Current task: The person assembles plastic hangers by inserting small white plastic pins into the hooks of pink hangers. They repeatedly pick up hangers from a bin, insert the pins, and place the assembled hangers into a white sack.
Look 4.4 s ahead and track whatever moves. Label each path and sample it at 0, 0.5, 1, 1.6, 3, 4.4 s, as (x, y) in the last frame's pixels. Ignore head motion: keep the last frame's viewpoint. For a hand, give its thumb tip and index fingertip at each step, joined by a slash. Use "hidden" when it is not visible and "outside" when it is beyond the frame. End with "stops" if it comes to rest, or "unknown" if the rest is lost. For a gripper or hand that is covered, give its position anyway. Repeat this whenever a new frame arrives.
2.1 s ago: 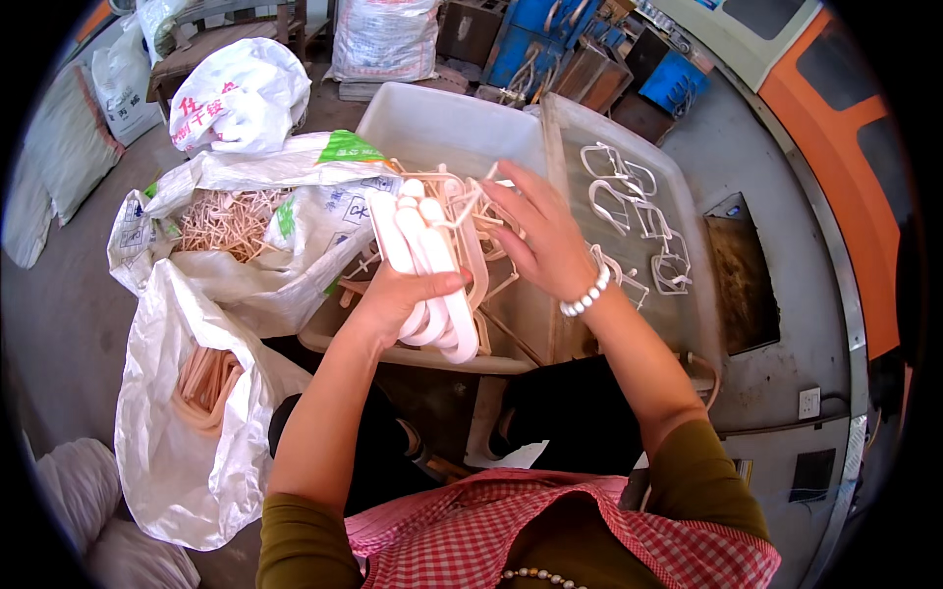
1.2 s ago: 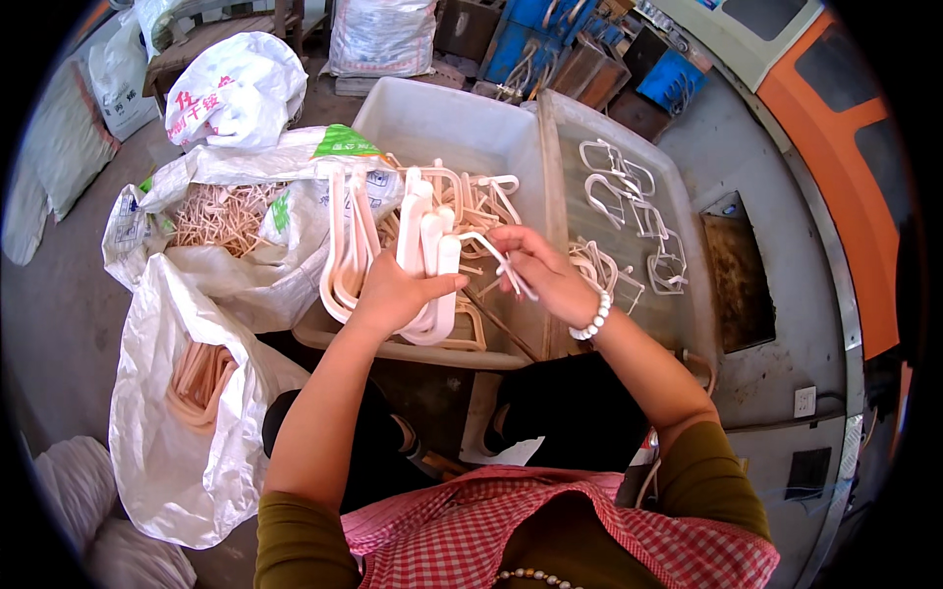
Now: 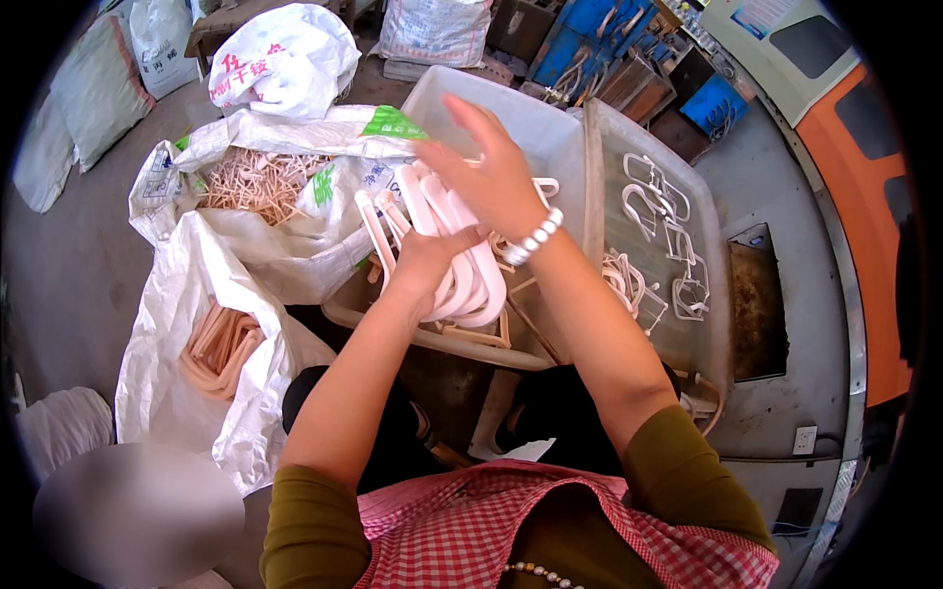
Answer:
bundle of pink plastic hangers: (442, 247) (486, 301) (515, 255) (533, 319) (263, 393) (208, 344)
plain white woven sack: (214, 353) (214, 353) (214, 353) (214, 353) (226, 389) (202, 357)
left hand: (482, 233)/(475, 230) (503, 276)/(510, 270) (440, 214)/(488, 242) (527, 345)/(574, 332) (337, 427)/(330, 401) (74, 368)/(81, 388)
right hand: (438, 137)/(451, 107) (503, 301)/(486, 282) (584, 324)/(566, 312) (521, 313)/(502, 293) (337, 388)/(338, 387) (257, 267)/(275, 262)

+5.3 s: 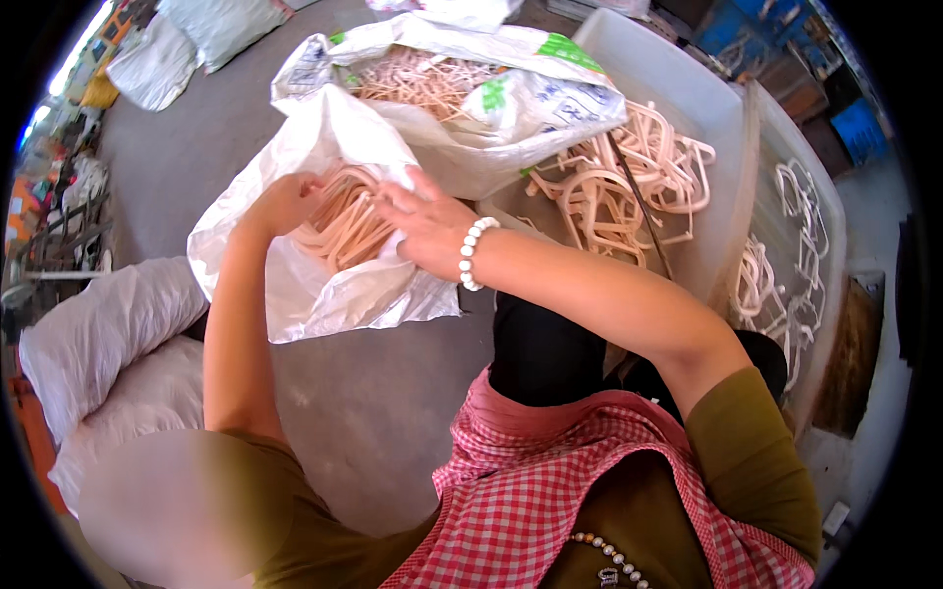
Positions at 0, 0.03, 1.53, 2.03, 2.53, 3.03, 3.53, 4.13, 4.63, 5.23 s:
plain white woven sack: (327, 228) (326, 229) (343, 218) stops
bundle of pink plastic hangers: hidden hidden hidden (598, 204) (648, 189) (669, 178) (650, 218) (658, 240) (703, 264) (642, 267)
thin dark metal rod: (638, 203) (638, 203) (725, 213) (703, 246) (703, 246) (703, 246) (703, 246) (703, 246) hidden hidden
left hand: (302, 191)/(304, 173) (297, 191)/(298, 167) (660, 282)/(658, 267) (623, 284)/(620, 271) (636, 239)/(624, 233) (615, 149)/(613, 158) (665, 212)/(657, 210) (686, 293)/(677, 266) (627, 184)/(615, 195) (657, 217)/(662, 228)
right hand: (414, 266)/(395, 248) (415, 266)/(399, 253) (718, 251)/(725, 243) (614, 197)/(617, 168) (674, 201)/(677, 187) (748, 173)/(746, 172) (697, 263)/(673, 248) (690, 236)/(663, 245) (723, 236)/(720, 263) (682, 283)/(665, 281)

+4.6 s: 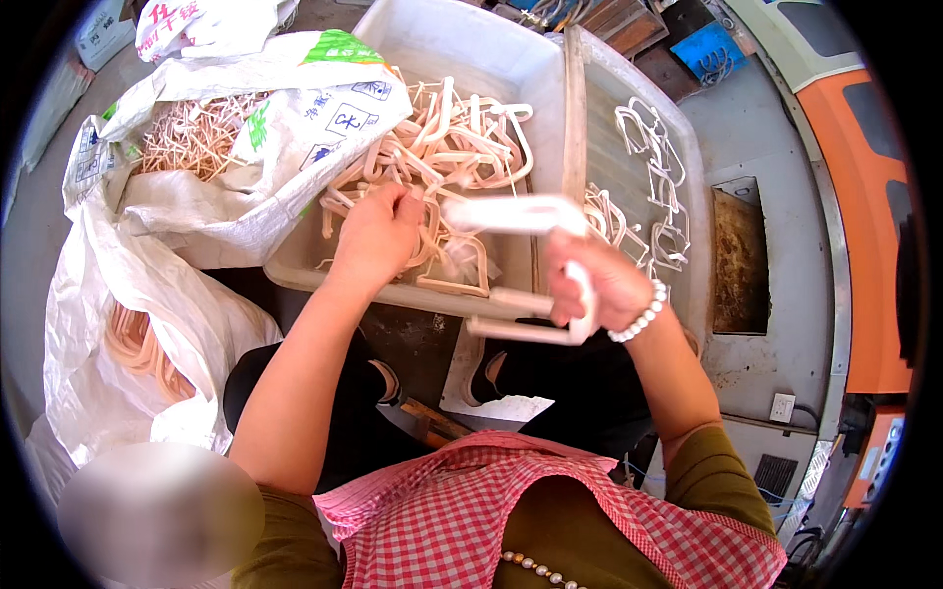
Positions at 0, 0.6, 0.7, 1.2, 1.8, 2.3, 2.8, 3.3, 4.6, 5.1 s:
bundle of pink plastic hangers: (538, 265) (465, 282) (442, 294) (475, 365) (395, 240) (392, 234) (420, 235) (398, 223) (417, 249) (374, 200)
pink plastic hanger: hidden hidden hidden (433, 255) (475, 241) (500, 214) (448, 219) hidden hidden hidden
thin white plastic sprue: hidden hidden hidden (497, 275) hidden hidden hidden (533, 161) (463, 171) (507, 251)
left hand: (420, 198)/(411, 212) (463, 233)/(474, 241) (458, 240)/(469, 246) (503, 360)/(525, 351) (396, 246)/(416, 233) (421, 214)/(420, 199) (462, 244)/(457, 221) (470, 288)/(466, 255) (458, 270)/(457, 253) (450, 276)/(448, 249)
right hand: (554, 239)/(557, 270) (515, 296)/(495, 293) (546, 241)/(527, 246) (422, 273)/(408, 236) (474, 219)/(469, 242) (507, 213)/(511, 246) (482, 235)/(467, 255) (553, 155)/(521, 138) (476, 208)/(488, 169) (509, 272)/(522, 269)

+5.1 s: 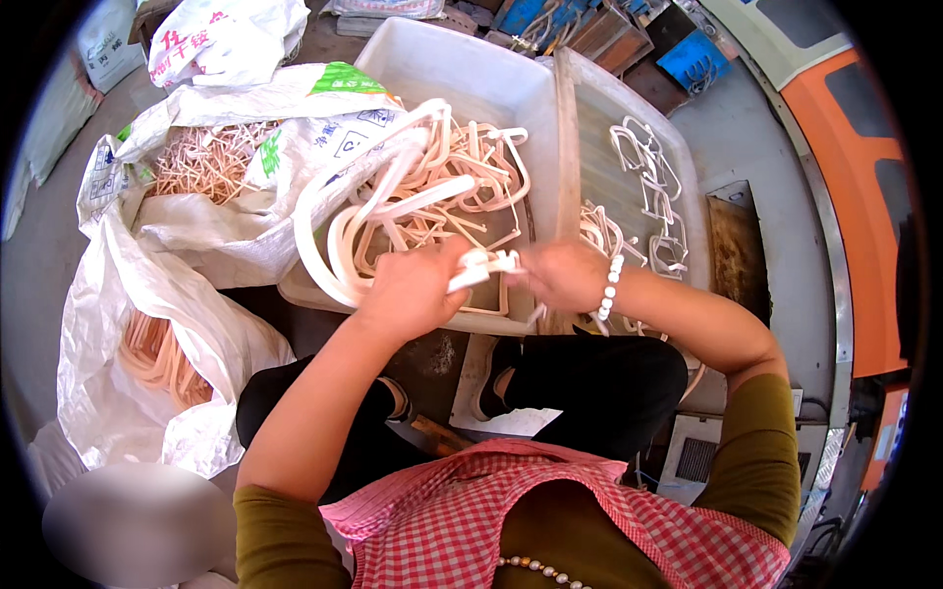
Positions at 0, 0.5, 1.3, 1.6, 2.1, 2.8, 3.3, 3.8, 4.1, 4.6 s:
bundle of pink plastic hangers: (383, 221) (427, 295) (447, 305) (454, 311) (469, 322) (473, 320) (450, 293) (433, 282) (419, 238) (388, 224)
thin white plastic sprue: (508, 262) (514, 255) (502, 239) (496, 229) (511, 245) (531, 246) (522, 270) (530, 256) (542, 245) (524, 254)
left hand: (456, 287)/(453, 262) (463, 288)/(466, 271) (470, 269)/(473, 270) (468, 265)/(472, 267) (471, 281)/(478, 282) (481, 304)/(487, 295) (466, 288)/(465, 269) (466, 280)/(466, 266) (464, 280)/(454, 252) (451, 282)/(451, 247)
right hand: (511, 282)/(523, 279) (522, 269)/(523, 241) (552, 248)/(511, 224) (546, 236)/(504, 208) (551, 255)/(519, 229) (539, 257)/(550, 267) (517, 286)/(514, 281) (554, 278)/(524, 235) (560, 259)/(533, 231) (554, 258)/(537, 240)

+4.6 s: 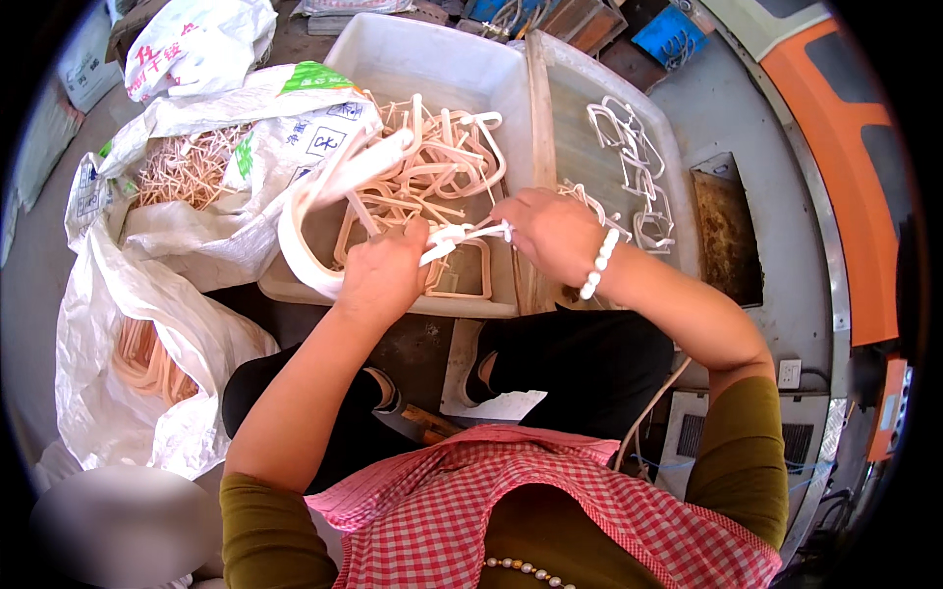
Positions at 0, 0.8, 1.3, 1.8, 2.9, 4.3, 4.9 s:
bundle of pink plastic hangers: (354, 214) (388, 253) (441, 309) (407, 276) (275, 236) (304, 244) (369, 257)
pink plastic hanger: hidden hidden hidden hidden (429, 224) (403, 188) (477, 254)
thin white plastic sprue: (489, 231) (482, 302) (504, 264) (585, 271) (482, 396) hidden hidden
left hand: (420, 266)/(417, 231) (434, 277)/(426, 260) (458, 298)/(452, 286) (415, 242)/(415, 231) (355, 254)/(341, 237) (332, 225)/(326, 224) (412, 244)/(408, 239)
right hand: (519, 233)/(500, 216) (506, 307)/(490, 317) (522, 295)/(536, 281) (598, 259)/(563, 255) (467, 351)/(480, 378) (420, 196)/(416, 200) (464, 176)/(439, 184)

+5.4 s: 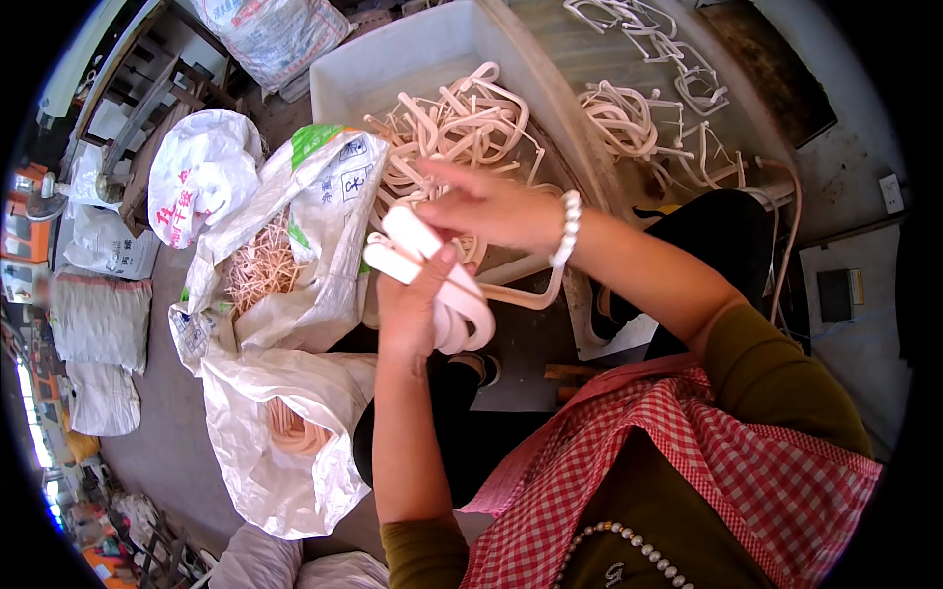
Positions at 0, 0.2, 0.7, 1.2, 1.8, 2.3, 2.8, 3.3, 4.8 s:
bundle of pink plastic hangers: (430, 280) (387, 301) (387, 307) (384, 249) (384, 263) (400, 257) (415, 259) (406, 277) (363, 258)
pink plastic hanger: (494, 272) (481, 249) (487, 205) (467, 162) (522, 142) (519, 113) (439, 265) hidden hidden
left hand: (449, 249)/(433, 228) (392, 273)/(388, 249) (374, 273)/(382, 251) (333, 212)/(348, 192) (269, 260)/(301, 246) (345, 230)/(387, 213) (425, 247)/(416, 226) (463, 249)/(444, 232) (469, 275)/(441, 251)
right hand: (430, 185)/(420, 170) (485, 139)/(470, 117) (487, 175)/(475, 179) (498, 248)/(491, 221) (560, 109)/(568, 125) (575, 75)/(589, 107) (484, 167)/(482, 173) (418, 273)/(394, 259) (510, 243)/(521, 278)

